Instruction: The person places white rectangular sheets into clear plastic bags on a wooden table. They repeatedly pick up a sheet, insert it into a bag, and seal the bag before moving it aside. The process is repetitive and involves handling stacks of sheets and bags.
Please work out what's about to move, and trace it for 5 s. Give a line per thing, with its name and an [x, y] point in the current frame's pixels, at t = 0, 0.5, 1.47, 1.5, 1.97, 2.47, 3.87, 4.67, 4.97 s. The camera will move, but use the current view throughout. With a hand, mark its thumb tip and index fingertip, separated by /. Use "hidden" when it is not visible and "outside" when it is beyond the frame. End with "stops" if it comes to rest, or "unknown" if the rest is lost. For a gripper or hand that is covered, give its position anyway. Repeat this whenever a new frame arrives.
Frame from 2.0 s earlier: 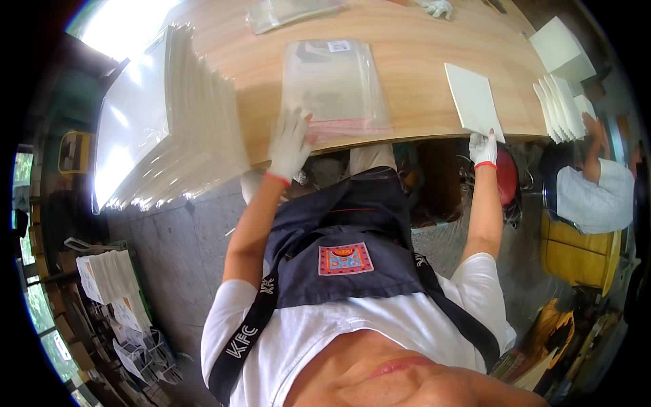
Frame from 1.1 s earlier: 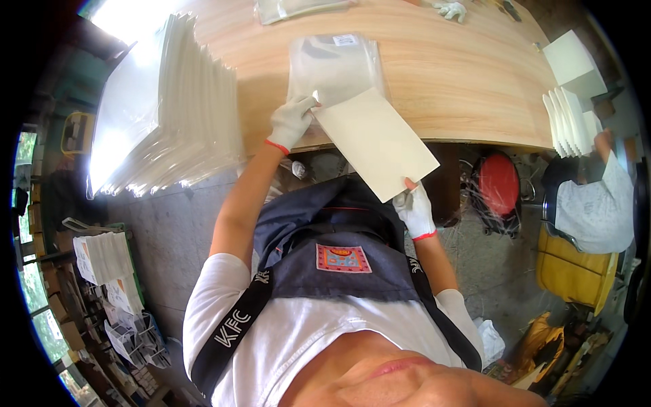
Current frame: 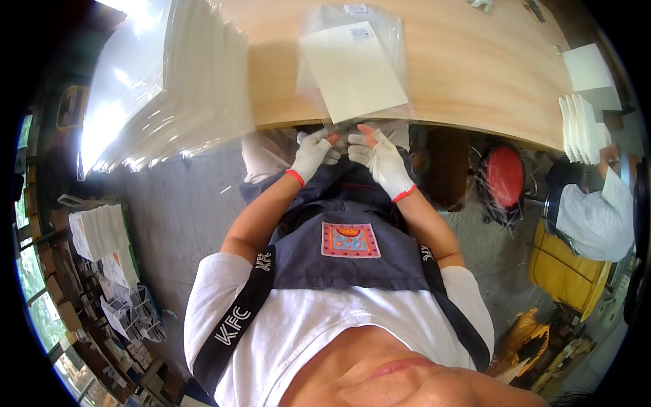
white rectangular sheet: [354, 71] [348, 72] [335, 78] [335, 78] [337, 79] [332, 87] [202, 30] [148, 54] [148, 54]
clear plastic bag: [354, 75] [348, 78] [336, 84] [335, 84] [338, 85] [333, 92] [203, 35] [148, 54] [148, 54]
left hand: [333, 134]/[336, 139] [318, 137]/[324, 142] [302, 144]/[305, 148] [302, 144]/[305, 148] [301, 143]/[307, 146] [286, 149]/[284, 143] [127, 175]/[112, 142] [202, 153]/[215, 140] [203, 139]/[217, 121]
right hand: [372, 136]/[361, 127] [325, 141]/[329, 133] [327, 126]/[319, 113] [326, 126]/[317, 113] [311, 150]/[314, 142] [453, 192]/[455, 192] [305, 52]/[306, 64] [284, 71]/[282, 85] [281, 86]/[284, 74]

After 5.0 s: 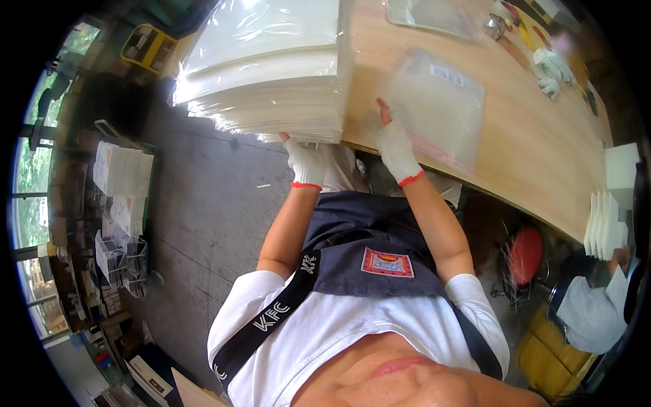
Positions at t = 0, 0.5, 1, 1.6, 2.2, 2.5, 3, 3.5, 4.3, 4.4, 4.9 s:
tall stack of bagged sheets: [269, 73] [263, 69] [270, 62] [296, 20] outside outside outside stops
clear plastic bag with label: hidden hidden hidden hidden [433, 118] [433, 118] [433, 118] [433, 118] [433, 118] [433, 118] [417, 221]
clear plastic bag with label: hidden hidden hidden hidden hidden hidden hidden hidden [532, 321] [529, 323] [376, 231]
left hand: [281, 130]/[297, 119] [297, 126]/[299, 120] [322, 111]/[298, 106] [293, 53]/[308, 62] [300, 15]/[314, 18] [304, 13]/[314, 16] [361, 78]/[363, 63] [409, 96]/[407, 82] [515, 345]/[545, 340] [490, 320]/[532, 307] [399, 184]/[391, 167]
right hand: [378, 114]/[380, 104] [306, 91]/[292, 41] [309, 48]/[303, 16] [427, 30]/[427, 11] [505, 188]/[511, 178] [501, 191]/[509, 180] [495, 184]/[504, 178] [493, 178]/[503, 175] [493, 174]/[502, 168] [492, 172]/[502, 166] [444, 203]/[451, 198]

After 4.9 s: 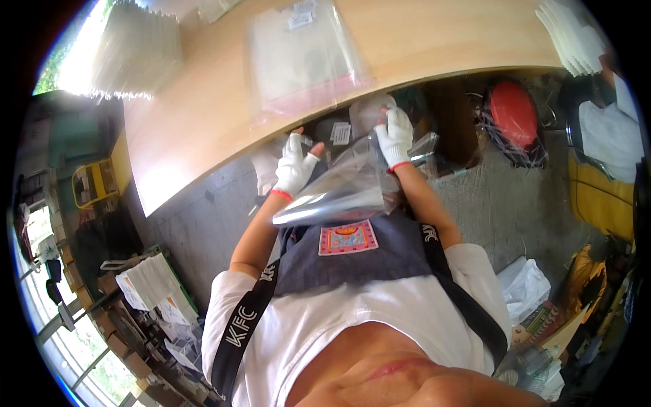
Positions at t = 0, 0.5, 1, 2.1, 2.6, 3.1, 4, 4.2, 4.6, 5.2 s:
clear plastic bag with label: [371, 155] [357, 159] [337, 94] [288, 101] [283, 130] [285, 75] [289, 63] [305, 55] [311, 60] [308, 66]
clear plastic bag with label: [331, 195] [327, 161] [331, 197] [238, 113] [278, 140] [248, 98] [237, 47] [259, 55] [277, 60] [269, 70]
left hand: [317, 143]/[303, 132] [336, 160]/[333, 147] [330, 218]/[321, 196] [238, 139]/[231, 136] [243, 120]/[267, 100] [246, 172]/[243, 115] [226, 79]/[224, 61] [228, 69]/[214, 58] [245, 73]/[223, 72] [261, 83]/[254, 75]
right hand: [381, 122]/[384, 113] [371, 130]/[377, 121] [357, 45]/[348, 41] [284, 66]/[274, 76] [254, 99]/[244, 94] [255, 49]/[257, 50] [265, 0]/[254, 1] [306, 2]/[296, 19] [325, 41]/[336, 34] [330, 57]/[335, 49]

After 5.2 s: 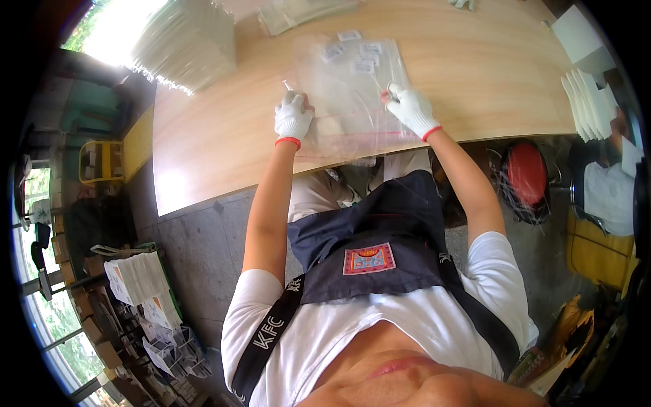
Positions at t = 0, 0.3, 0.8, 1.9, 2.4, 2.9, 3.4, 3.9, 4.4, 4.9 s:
clear plastic bag with label: [364, 107] [362, 107] [360, 109] [354, 100] [364, 101] [365, 97] [377, 91] stops
clear plastic bag with label: [331, 102] [333, 100] [340, 95] [340, 95] [340, 95] [355, 90] [373, 88] [373, 88] [373, 88] hidden
thin peel-off plastic strip: hidden hidden [358, 106] [424, 88] [470, 165] hidden hidden hidden hidden hidden
left hand: [311, 110]/[305, 100] [347, 133]/[341, 110] [339, 117]/[335, 113] [331, 140]/[336, 129] [342, 158]/[346, 136] [324, 120]/[314, 104] [372, 157]/[371, 128] [372, 163]/[376, 140] [366, 144]/[363, 127] [364, 145]/[370, 128]
right hand: [386, 103]/[390, 95] [387, 126]/[384, 113] [379, 109]/[387, 105] [447, 111]/[447, 110] [478, 183]/[488, 177] [439, 120]/[444, 111] [418, 80]/[424, 69] [416, 101]/[422, 86] [422, 117]/[428, 106] [455, 150]/[453, 152]

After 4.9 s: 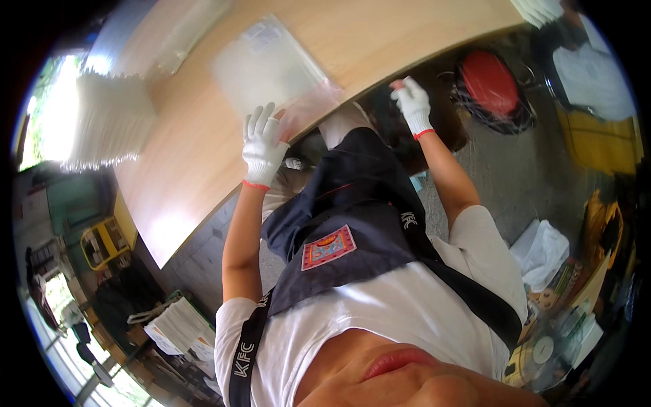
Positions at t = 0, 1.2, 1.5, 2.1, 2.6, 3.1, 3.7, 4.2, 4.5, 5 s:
thin peel-off plastic strip: hidden [371, 121] [413, 126] hidden hidden hidden hidden hidden hidden hidden
tangle of clear plastic strips: [492, 115] [492, 115] [492, 115] [492, 115] [488, 109] [440, 96] [446, 138] [441, 70] [417, 119] hidden
left hand: [287, 132]/[283, 114] [358, 140]/[359, 140] [393, 94]/[394, 68] [385, 83]/[396, 57] stops
right hand: [388, 91]/[389, 94] [391, 128]/[380, 112] [418, 129]/[416, 122] [375, 83]/[373, 84] [495, 111]/[509, 116] [429, 107]/[428, 104] [461, 133]/[471, 147] [440, 66]/[435, 62] [399, 134]/[399, 127] [462, 145]/[465, 146]

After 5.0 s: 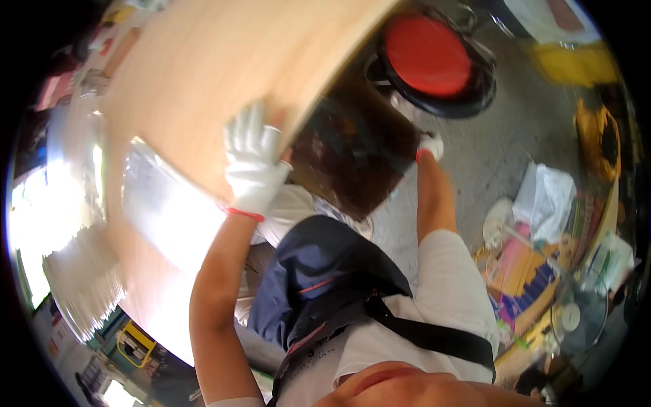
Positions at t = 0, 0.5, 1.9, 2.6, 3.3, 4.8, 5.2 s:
clear plastic bag with label: [171, 203] [171, 203] [171, 203] [171, 203] [171, 203] [178, 204] [159, 212]
staggered stack of white sheets: hidden outside outside [271, 40] [203, 76] stops
white rectangular sheet: hidden hidden outside [273, 26] [194, 44] [260, 255] [232, 208]
left hand: [284, 152]/[279, 111] [288, 152]/[280, 117] [229, 34]/[217, 24] [164, 89]/[185, 80] [203, 283]/[194, 269] [192, 239]/[188, 228] [177, 252]/[175, 241]
right hand: [422, 134]/[426, 134] [371, 88]/[367, 72] outside [364, 45]/[358, 35] [302, 56]/[308, 85] [308, 239]/[292, 223] [288, 205]/[279, 193]

